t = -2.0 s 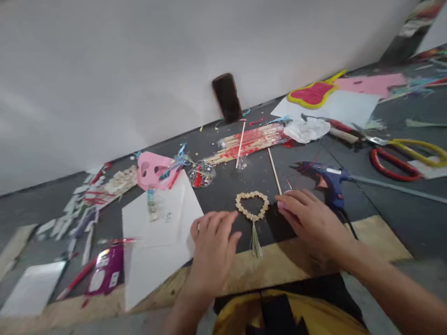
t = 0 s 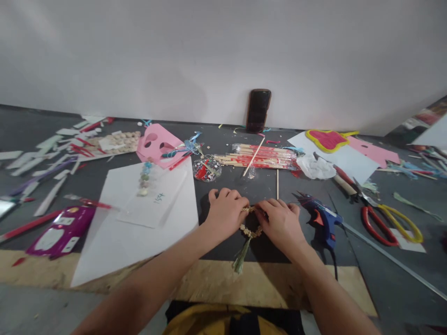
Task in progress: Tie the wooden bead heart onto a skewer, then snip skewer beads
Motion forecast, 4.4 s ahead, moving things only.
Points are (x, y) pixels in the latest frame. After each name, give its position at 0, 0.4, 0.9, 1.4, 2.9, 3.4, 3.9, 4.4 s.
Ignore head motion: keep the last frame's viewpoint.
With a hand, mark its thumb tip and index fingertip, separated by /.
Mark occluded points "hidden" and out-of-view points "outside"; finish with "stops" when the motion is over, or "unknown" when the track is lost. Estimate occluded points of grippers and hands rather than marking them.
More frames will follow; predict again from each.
pink paper heart: hidden hidden (284, 228) (283, 228) (282, 225) (375, 186) (348, 217) (348, 217)
red and yellow scissors: (380, 214) (380, 214) (380, 214) (380, 214) (380, 214) (380, 214) (380, 214) (384, 225)
left hand: (247, 210)/(247, 209) (238, 205)/(240, 207) (235, 229)/(234, 229) (243, 256)/(246, 259) (211, 239)/(218, 229) unknown
right hand: (259, 208)/(258, 211) (258, 209)/(256, 210) (294, 230)/(290, 222) (287, 245)/(283, 234) (293, 223)/(290, 224) (380, 185)/(374, 189) (409, 210)/(394, 200) (376, 219)/(379, 214)

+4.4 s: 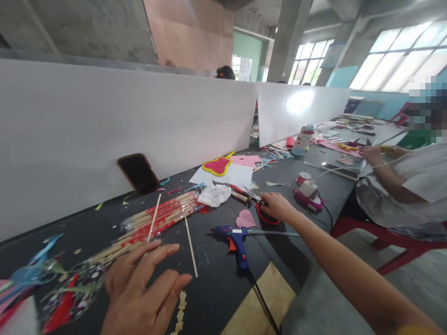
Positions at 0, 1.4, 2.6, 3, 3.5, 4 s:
red and yellow scissors: (264, 207) (277, 198) (275, 186) (279, 181) (257, 179) (262, 168)
wooden skewer: (154, 218) (154, 218) hidden hidden (147, 239) (156, 216)
left hand: (183, 278)/(178, 280) (190, 236)/(198, 232) (181, 188)/(182, 187) (177, 194)/(176, 191) (184, 204)/(184, 200) (179, 226)/(184, 218)
right hand: (260, 205)/(261, 200) (267, 199)/(269, 186) (269, 189)/(263, 179) (283, 178)/(277, 170) (256, 183)/(255, 175) (256, 177)/(256, 170)

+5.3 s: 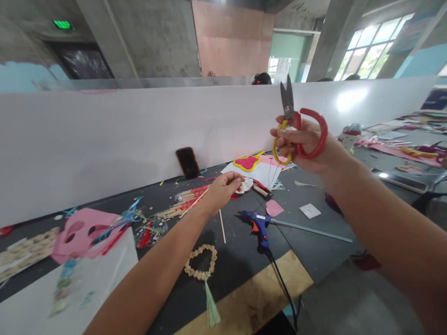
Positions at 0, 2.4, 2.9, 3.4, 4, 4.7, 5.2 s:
red and yellow scissors: (295, 126) (291, 173) (291, 195) (291, 201) stops
thin red thread: (270, 172) (205, 192) (204, 192) (179, 193) (147, 186) (126, 188) (208, 186)
left hand: (245, 179)/(246, 179) (191, 187)/(190, 191) (185, 188)/(185, 191) (159, 187)/(159, 182) (120, 190)/(112, 188) (70, 197)/(58, 198) (62, 198)/(44, 201)
right hand: (275, 133)/(279, 120) (287, 174)/(290, 171) (288, 195)/(289, 193) (270, 182)/(270, 181) (256, 188)/(253, 190) (265, 176)/(265, 178) (288, 167)/(287, 166)

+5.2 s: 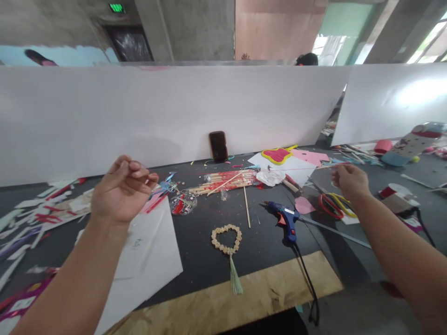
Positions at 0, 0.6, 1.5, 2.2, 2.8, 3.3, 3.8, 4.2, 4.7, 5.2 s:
thin red thread: (244, 171) (228, 188) (277, 176) (269, 157) (246, 199) (226, 220) (233, 220) (239, 220) (239, 224) (232, 209)
left hand: (134, 160)/(123, 159) (231, 188)/(232, 182) (207, 189)/(208, 194) (242, 180)/(245, 187) (225, 207)/(226, 214) (224, 214)/(225, 222) (231, 220)/(235, 230) (235, 226)/(243, 230) (238, 236)/(244, 242) (227, 221)/(229, 225)
right hand: (331, 165)/(329, 165) (229, 198)/(227, 199) (344, 141)/(358, 151) (299, 124)/(303, 128) (283, 184)/(286, 184) (228, 221)/(230, 229) (234, 213)/(235, 218) (239, 205)/(240, 207) (240, 206)/(242, 204) (239, 205)/(236, 208)

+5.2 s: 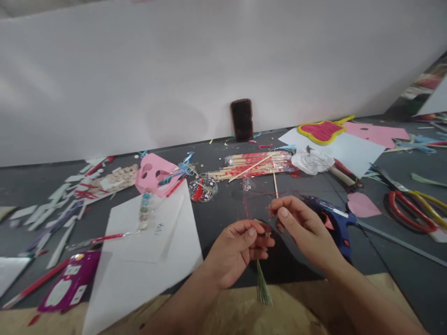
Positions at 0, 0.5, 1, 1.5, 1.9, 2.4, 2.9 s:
thin red thread: (265, 212) (251, 223) (260, 221) (264, 229) (261, 232) (265, 223) (261, 219)
left hand: (259, 229)/(262, 233) (255, 228)/(258, 231) (245, 219)/(247, 219) (249, 227)/(253, 211) (264, 235)/(260, 243) (261, 231)/(258, 239) (248, 222)/(252, 225)
right hand: (277, 208)/(271, 211) (255, 235)/(247, 233) (270, 218)/(271, 225) (266, 240)/(266, 249) (266, 234)/(261, 237) (272, 217)/(264, 209) (391, 218)/(380, 207)

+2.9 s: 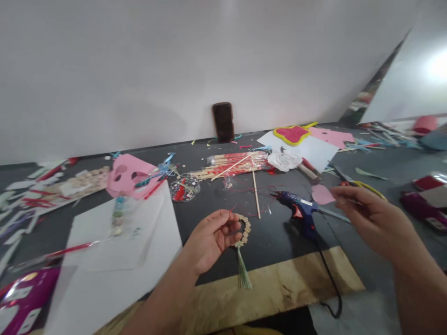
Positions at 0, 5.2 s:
red and yellow scissors: (353, 187) (280, 275)
thin red thread: (241, 210) (249, 238)
left hand: (229, 214)/(232, 216) (251, 239)/(246, 248)
right hand: (338, 200)/(332, 193) (285, 283)/(260, 274)

